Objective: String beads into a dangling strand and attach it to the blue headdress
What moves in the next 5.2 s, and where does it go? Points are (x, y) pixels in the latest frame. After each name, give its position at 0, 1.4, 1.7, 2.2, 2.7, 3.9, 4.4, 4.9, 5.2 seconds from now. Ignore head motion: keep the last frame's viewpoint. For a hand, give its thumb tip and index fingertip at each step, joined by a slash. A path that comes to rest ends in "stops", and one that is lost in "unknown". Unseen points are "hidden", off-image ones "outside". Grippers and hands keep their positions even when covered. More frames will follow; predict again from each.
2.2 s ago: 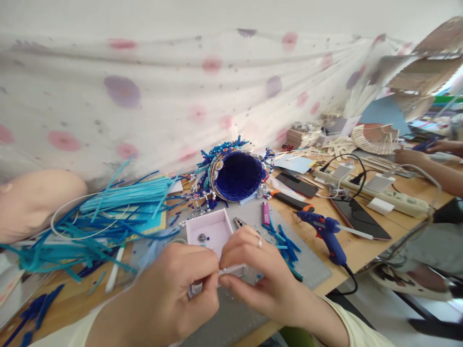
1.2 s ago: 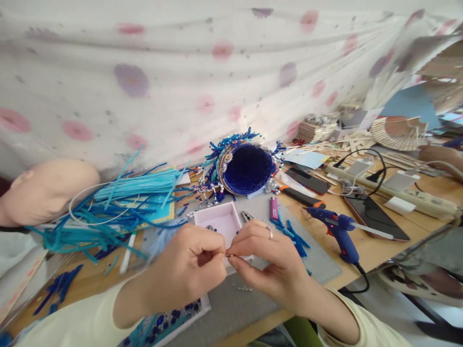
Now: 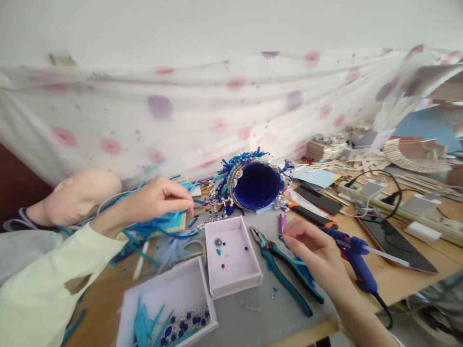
teal-handled pliers: (272, 255) (272, 255) (272, 255) (269, 250) (291, 248) (282, 239) (285, 236) stops
thin beading thread: hidden hidden hidden hidden (242, 193) (272, 195) (265, 210) hidden hidden
left hand: (194, 205)/(189, 217) (225, 226)/(223, 240) (210, 219)/(210, 231) (207, 212)/(210, 217) (209, 203)/(212, 211) (258, 202)/(261, 211) (261, 212)/(263, 226) (260, 216)/(258, 233) (259, 215)/(260, 231)
right hand: (284, 236)/(290, 246) (276, 226)/(275, 232) (277, 225)/(272, 221) (275, 269)/(274, 272) (305, 274)/(284, 254) (299, 297)/(272, 244) (299, 287)/(276, 246) (294, 282)/(279, 247) (292, 280)/(274, 249)

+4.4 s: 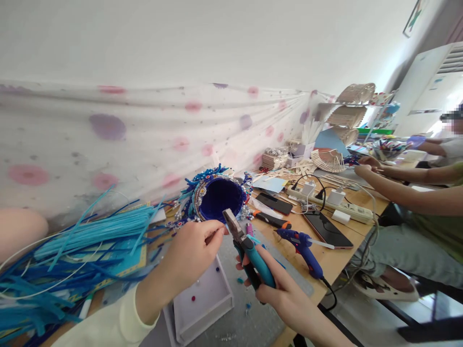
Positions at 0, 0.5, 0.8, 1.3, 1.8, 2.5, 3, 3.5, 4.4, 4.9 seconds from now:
teal-handled pliers: (246, 247) (246, 244) (245, 245) (242, 247) (242, 252) (244, 251) (244, 254) (244, 257) (260, 255) (268, 252)
left hand: (222, 228)/(227, 242) (223, 232)/(222, 251) (222, 232)/(224, 248) (218, 233)/(225, 247) (223, 235)/(226, 251) (225, 243)/(227, 257) (225, 238)/(224, 246) (224, 233)/(223, 249) (218, 231)/(213, 242) (209, 213)/(214, 221)
right hand: (263, 295)/(241, 259) (259, 291)/(244, 258) (257, 290)/(240, 262) (254, 287)/(240, 273) (237, 267)/(241, 265) (233, 275)/(242, 275) (231, 292)/(239, 280) (243, 280)/(237, 289) (281, 265)/(233, 258) (285, 257)/(247, 253)

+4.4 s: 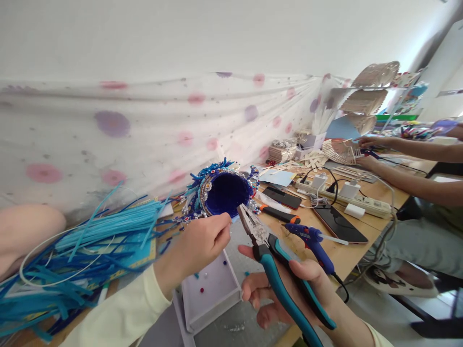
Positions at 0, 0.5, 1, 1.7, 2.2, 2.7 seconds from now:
teal-handled pliers: (269, 253) (278, 248) (268, 248) (248, 267) (267, 253) (245, 252)
left hand: (225, 226)/(220, 237) (216, 208)/(220, 216) (156, 190)/(158, 176) (222, 236)/(223, 241) (151, 217)/(158, 232) (139, 259)/(173, 268)
right hand: (292, 263)/(241, 254) (296, 253)/(255, 249) (286, 251)/(248, 249) (256, 279)/(230, 289) (268, 256)/(261, 267) (242, 253)/(247, 261)

